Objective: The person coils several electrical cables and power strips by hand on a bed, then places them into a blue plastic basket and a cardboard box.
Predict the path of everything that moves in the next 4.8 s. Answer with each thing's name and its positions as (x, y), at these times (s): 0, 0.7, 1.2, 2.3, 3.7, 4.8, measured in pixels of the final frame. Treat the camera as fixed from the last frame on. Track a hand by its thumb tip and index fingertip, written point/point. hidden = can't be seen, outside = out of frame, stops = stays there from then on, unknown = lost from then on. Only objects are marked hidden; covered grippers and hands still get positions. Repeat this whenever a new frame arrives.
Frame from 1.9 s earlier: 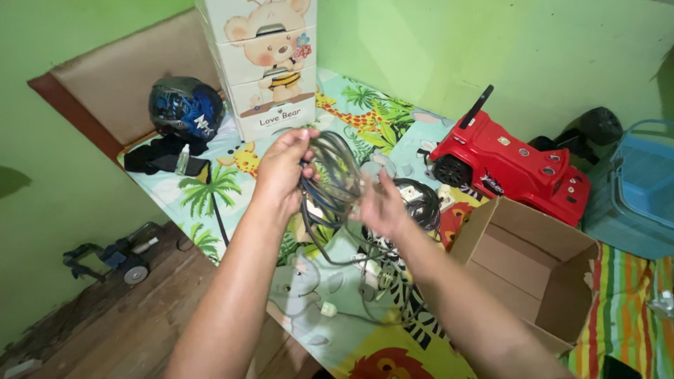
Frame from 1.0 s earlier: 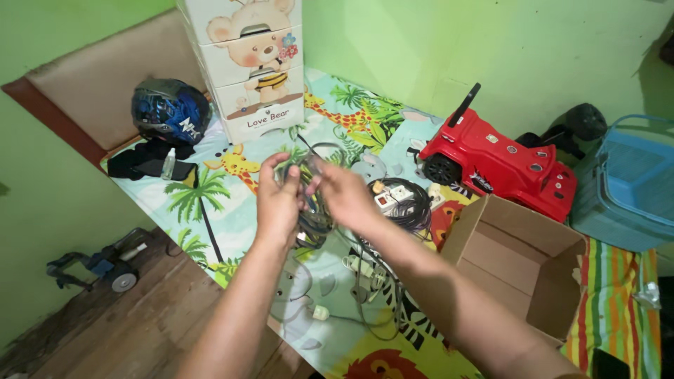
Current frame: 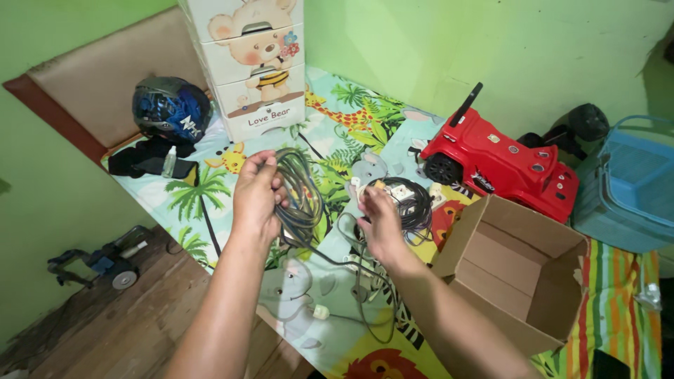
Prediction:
blue-grey extension cord with white plug and socket: (298, 200) (296, 211) (307, 209) (313, 209) (285, 198) (321, 220)
left hand: (271, 158)/(272, 156) (288, 171)/(288, 169) (311, 183)/(282, 167) (302, 175)/(302, 176) (271, 162)/(255, 154) (319, 207)/(309, 188)
right hand: (361, 195)/(358, 194) (351, 181)/(346, 182) (308, 216)/(306, 192) (348, 169)/(344, 161) (395, 209)/(392, 210) (330, 208)/(350, 185)

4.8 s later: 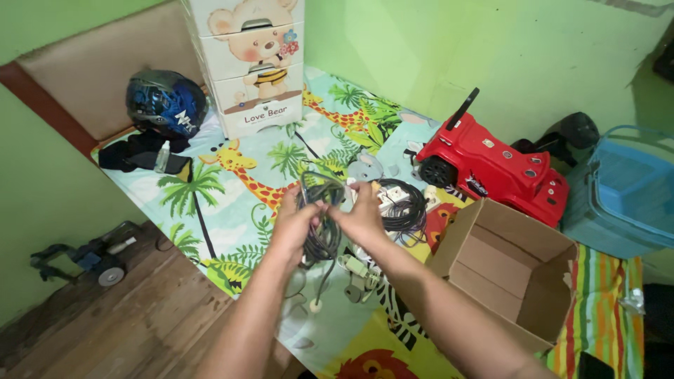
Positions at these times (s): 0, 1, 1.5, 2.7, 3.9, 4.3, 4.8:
blue-grey extension cord with white plug and socket: (321, 218) (262, 167) (298, 189) (335, 241) (309, 208) (311, 206) (336, 213)
left hand: (319, 205)/(309, 186) (229, 142)/(223, 129) (274, 172)/(277, 143) (321, 225)/(325, 193) (291, 175)/(286, 179) (306, 181)/(294, 176) (335, 193)/(316, 182)
right hand: (330, 206)/(351, 184) (380, 291)/(385, 301) (449, 217)/(445, 214) (361, 204)/(343, 202) (420, 257)/(415, 238) (406, 263)/(400, 242) (351, 265)/(345, 218)

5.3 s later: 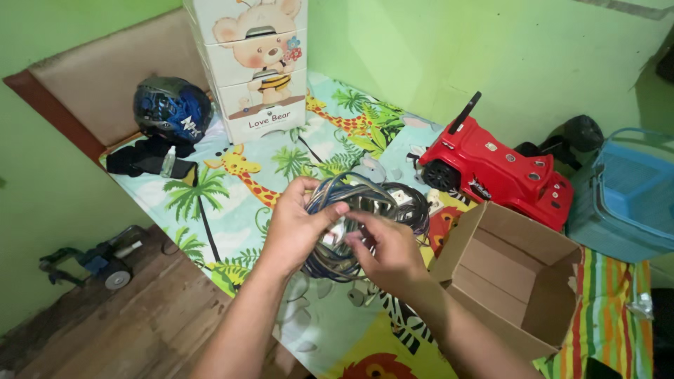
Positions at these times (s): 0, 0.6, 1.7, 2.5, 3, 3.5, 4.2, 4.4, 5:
blue-grey extension cord with white plug and socket: (345, 224) (322, 191) (361, 196) (334, 218) (339, 204) (327, 209) (323, 214) (336, 216) (337, 259)
left hand: (342, 206)/(327, 192) (297, 164)/(283, 161) (288, 180)/(310, 170) (315, 195)/(307, 189) (311, 180)/(299, 178) (326, 182)/(297, 190) (313, 188)/(290, 197) (329, 188)/(309, 187) (341, 264)/(332, 222)
right hand: (356, 240)/(350, 210) (338, 281)/(330, 258) (324, 280)/(316, 278) (412, 186)/(402, 196) (331, 265)/(350, 221) (337, 237)/(348, 211) (331, 239)/(338, 215) (350, 223)/(351, 213) (354, 250)/(352, 234)

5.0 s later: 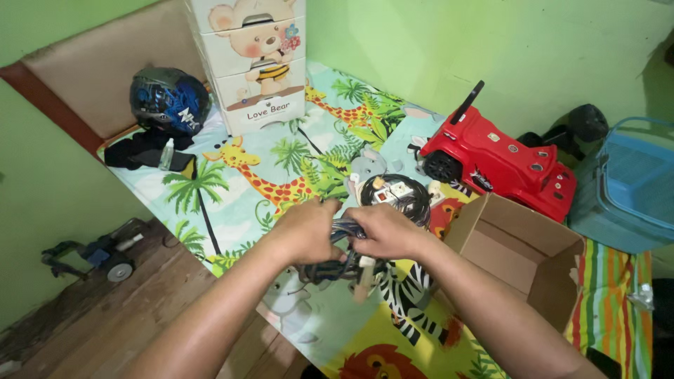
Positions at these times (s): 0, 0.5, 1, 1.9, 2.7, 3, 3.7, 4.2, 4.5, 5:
blue-grey extension cord with white plug and socket: (337, 251) (337, 262) (333, 242) (344, 228) (340, 215) (346, 220) (348, 202) (335, 204) (334, 206) (344, 212)
left hand: (341, 256)/(331, 213) (331, 256)/(335, 251) (318, 243)/(317, 236) (327, 248)/(326, 234) (355, 238)/(347, 232) (337, 244)/(327, 224) (355, 246)/(339, 189) (347, 253)/(339, 205) (351, 249)/(340, 207) (361, 260)/(350, 216)
right hand: (353, 242)/(352, 225) (350, 251)/(348, 229) (358, 234)/(354, 237) (351, 248)/(344, 228) (342, 246)/(345, 229) (349, 249)/(341, 242) (379, 237)/(347, 215) (362, 231)/(363, 190) (362, 233)/(372, 204) (387, 218)/(395, 197)

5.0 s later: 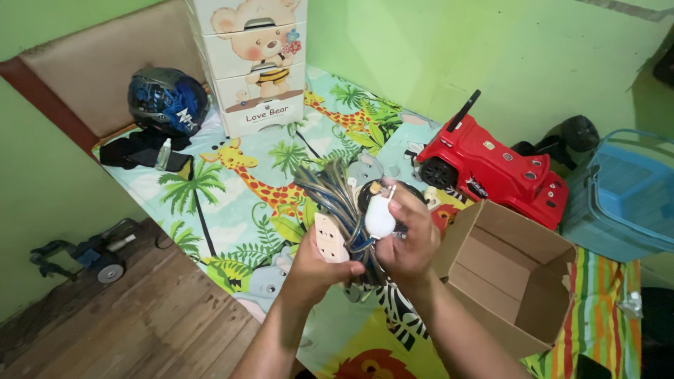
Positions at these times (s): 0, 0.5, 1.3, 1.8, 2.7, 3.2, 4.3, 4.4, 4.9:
blue-grey extension cord with white plug and socket: (345, 219) (357, 233) (367, 249) (361, 217) (363, 203) (356, 210) stops
left hand: (362, 268)/(351, 223) (368, 251)/(360, 222) (346, 247)/(320, 214) (341, 212)/(323, 204) (339, 213)/(330, 178) (333, 206)/(329, 185) (341, 216)/(336, 191) (337, 221)/(336, 197) (336, 221)/(343, 195)
right hand: (388, 225)/(397, 205) (375, 220)/(379, 195) (379, 237)/(368, 231) (392, 202)/(372, 201) (372, 195)/(359, 186) (369, 195)/(356, 194) (378, 200)/(362, 198) stops

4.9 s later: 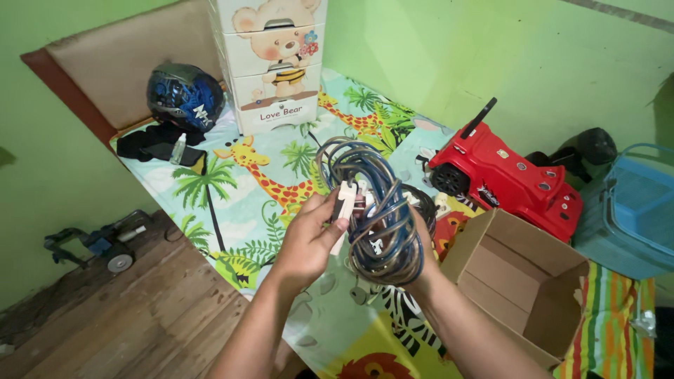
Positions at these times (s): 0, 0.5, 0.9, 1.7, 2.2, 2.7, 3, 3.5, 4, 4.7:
blue-grey extension cord with white plug and socket: (372, 211) (368, 207) (360, 206) (341, 215) (357, 244) (391, 261) (413, 224) (404, 219) (389, 214) (389, 214)
left hand: (347, 222)/(355, 196) (344, 216)/(340, 181) (346, 214)/(356, 201) (316, 202)/(331, 196) (331, 226)/(353, 222) (376, 231)/(387, 241) (405, 215)/(399, 202) (413, 239)/(403, 220) (484, 235)/(466, 217) (671, 250)/outside
right hand: (391, 200)/(372, 197) (386, 205)/(375, 209) (359, 216)/(364, 183) (382, 200)/(364, 196) (388, 246)/(369, 244) (399, 265)/(400, 261) (418, 225)/(420, 219) (423, 218)/(419, 216) (510, 222)/(512, 213) outside

